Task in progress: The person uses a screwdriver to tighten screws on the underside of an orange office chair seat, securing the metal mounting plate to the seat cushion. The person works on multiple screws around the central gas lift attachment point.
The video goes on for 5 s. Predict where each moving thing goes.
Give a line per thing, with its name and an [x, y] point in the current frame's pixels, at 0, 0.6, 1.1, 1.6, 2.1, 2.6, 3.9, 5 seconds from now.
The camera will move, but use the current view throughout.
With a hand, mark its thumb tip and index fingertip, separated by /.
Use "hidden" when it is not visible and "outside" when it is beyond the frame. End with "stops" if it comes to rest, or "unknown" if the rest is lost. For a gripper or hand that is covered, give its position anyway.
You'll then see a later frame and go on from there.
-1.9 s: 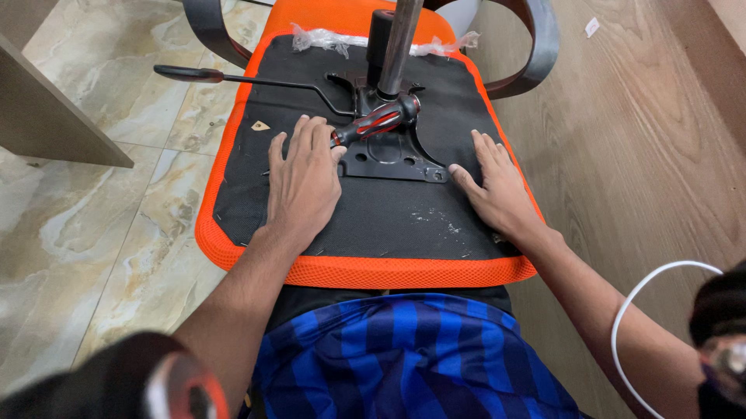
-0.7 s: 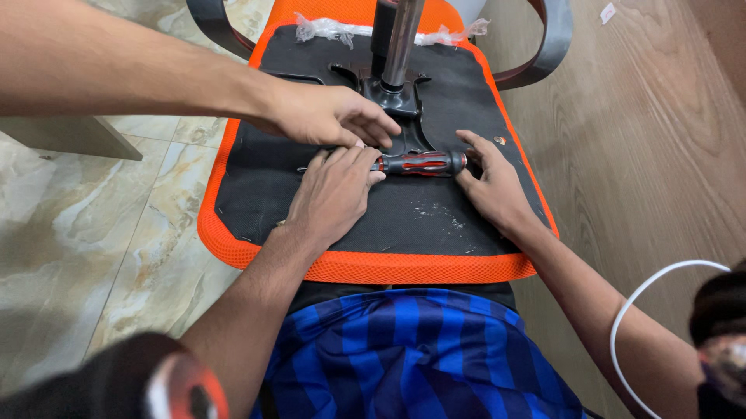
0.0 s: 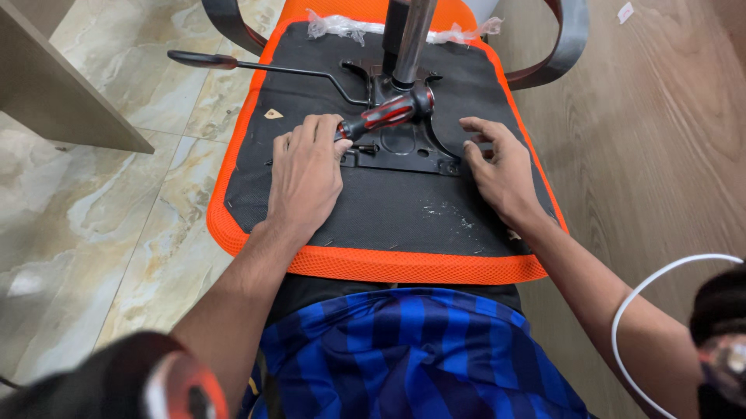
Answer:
red and black screwdriver: [361, 123] [318, 99] [324, 102] [361, 102] [383, 120] [390, 111] [422, 122] [526, 76]
small dark screw: [367, 150] [367, 151] [366, 152] [438, 127] [463, 136] [464, 164] [456, 162] [460, 158]
left hand: [348, 140]/[341, 121] [314, 121]/[302, 105] [321, 117]/[312, 105] [364, 123]/[347, 103] [369, 131]/[370, 130] [395, 119]/[390, 132] [423, 135]/[418, 135] [459, 165]/[459, 154]
right hand: [467, 145]/[463, 121] [370, 166]/[356, 135] [374, 167]/[363, 151] [442, 132]/[430, 125] [469, 142]/[468, 132] [473, 158]/[473, 151] [460, 154]/[464, 152] [547, 43]/[545, 32]

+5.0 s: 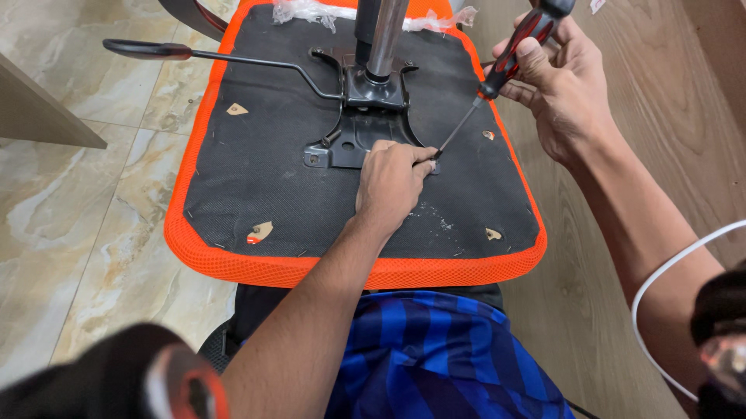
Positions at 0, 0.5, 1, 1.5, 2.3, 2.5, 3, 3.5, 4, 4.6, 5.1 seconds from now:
red and black screwdriver: [501, 72] [487, 72] [475, 72] [481, 74] [486, 68] [484, 60] [497, 64] [485, 58] [492, 77] [475, 70] [485, 83]
left hand: [434, 164]/[435, 152] [438, 164]/[440, 148] [453, 120]/[453, 113] [479, 116]/[464, 91] [490, 97]/[480, 73] [481, 95]/[479, 81] [486, 100]/[478, 81] [484, 100]/[471, 71] [488, 103]/[490, 77] [472, 98]/[476, 87] [478, 119]/[473, 106]
right hand: [523, 37]/[521, 24] [491, 47]/[506, 18] [461, 52]/[480, 14] [469, 47]/[506, 3] [459, 40]/[507, 8] [498, 38]/[503, 2] [470, 52]/[511, 20] [468, 60]/[513, 23] [493, 46]/outside [494, 47]/outside [497, 58]/[497, 0]

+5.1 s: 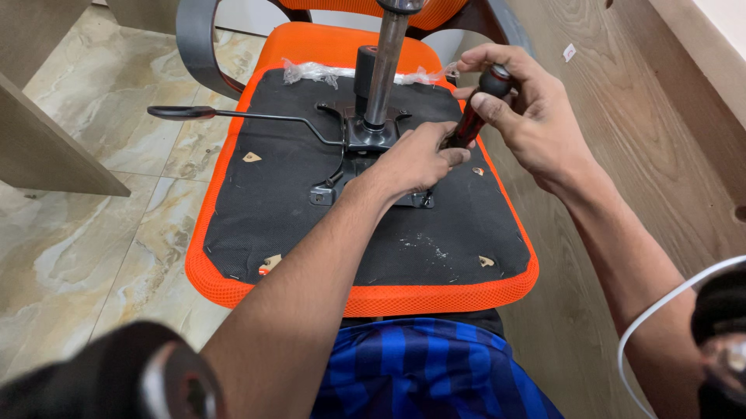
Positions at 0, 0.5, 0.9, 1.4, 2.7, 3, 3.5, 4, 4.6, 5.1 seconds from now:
left hand: [466, 157]/[462, 146] [464, 155]/[465, 140] [464, 145]/[468, 123] [457, 146]/[457, 141] [466, 145]/[461, 127] [474, 150]/[452, 123] [473, 148]/[461, 124] [467, 147]/[457, 135] [464, 151]/[465, 129] [466, 147]/[461, 123]
right hand: [476, 108]/[472, 63] [486, 99]/[491, 52] [498, 94]/[496, 62] [493, 91]/[491, 72] [486, 99]/[498, 55] [470, 89]/[492, 56] [464, 98]/[506, 58] [468, 92]/[504, 54] [487, 110]/[516, 73] [469, 113]/[483, 47]

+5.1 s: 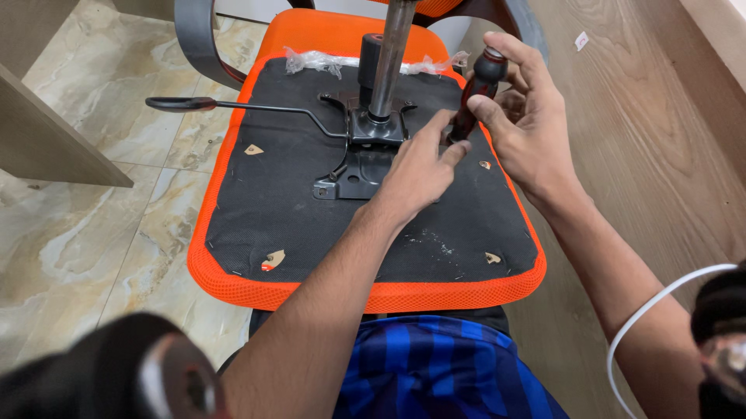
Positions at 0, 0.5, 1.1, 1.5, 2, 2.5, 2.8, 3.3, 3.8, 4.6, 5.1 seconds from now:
left hand: [469, 141]/[465, 116] [481, 151]/[470, 107] [470, 145]/[462, 125] [479, 148]/[467, 125] [476, 144]/[467, 128] [464, 143]/[465, 121] [477, 144]/[464, 130] [480, 139]/[465, 120] [467, 145]/[470, 118] [462, 149]/[456, 128] [464, 154]/[466, 127]
right hand: [473, 106]/[488, 37] [464, 96]/[483, 43] [475, 89]/[488, 58] [478, 82]/[499, 62] [489, 87]/[497, 72] [493, 97]/[494, 71] [477, 82]/[503, 63] [475, 91]/[501, 61] [481, 93]/[502, 57] [475, 99]/[494, 43] [481, 99]/[514, 61]

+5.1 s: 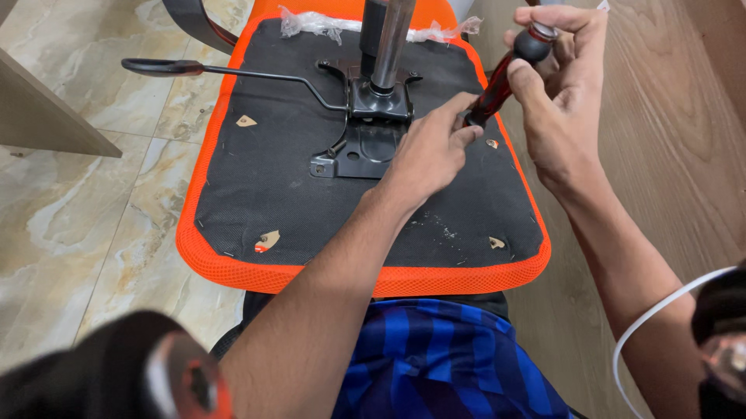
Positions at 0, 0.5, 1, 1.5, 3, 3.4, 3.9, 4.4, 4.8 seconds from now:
left hand: [475, 134]/[478, 105] [483, 126]/[489, 101] [483, 129]/[486, 98] [496, 140]/[487, 103] [482, 132]/[468, 104] [487, 130]/[483, 106] [481, 123]/[483, 99] [484, 119]/[482, 90] [482, 124]/[480, 97]
right hand: [498, 73]/[538, 30] [508, 88]/[545, 40] [505, 85]/[545, 37] [494, 82]/[540, 35] [485, 68]/[513, 27] [494, 74]/[511, 26] [499, 81]/[517, 22] [490, 79]/[511, 20] [490, 81]/[512, 37]

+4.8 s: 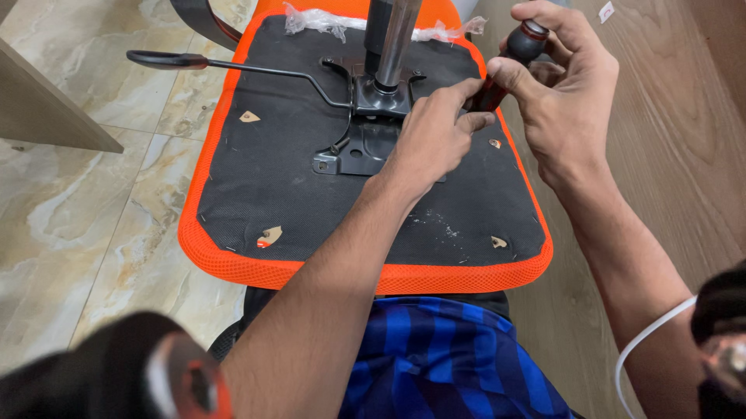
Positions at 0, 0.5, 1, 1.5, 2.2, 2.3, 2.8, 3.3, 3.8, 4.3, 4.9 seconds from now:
red and black screwdriver: [487, 97] [498, 100] [501, 107] [492, 112] [435, 116] [428, 114] [424, 116] [407, 101] [361, 81] [354, 71] [344, 70]
small dark screw: [339, 145] hidden hidden hidden [309, 152] [311, 153] [314, 153] [317, 154] [310, 152] stops
left hand: [487, 116]/[485, 89] [395, 100]/[403, 97] [344, 143]/[338, 131] [320, 167]/[323, 147] [302, 142]/[313, 119] [303, 145]/[316, 125] [315, 157]/[327, 138] [317, 157]/[326, 149] [320, 157]/[313, 126] [319, 158]/[310, 125] [322, 157]/[320, 136]
right hand: [496, 72]/[520, 26] [501, 52]/[528, 26] [535, 46]/[543, 41] [522, 56]/[533, 47] [449, 59]/[458, 34] [443, 57]/[452, 37] [438, 58]/[444, 35] [435, 48]/[440, 29] [392, 28]/[395, 16] [377, 20]/[381, 8] [351, 24]/[365, 4]

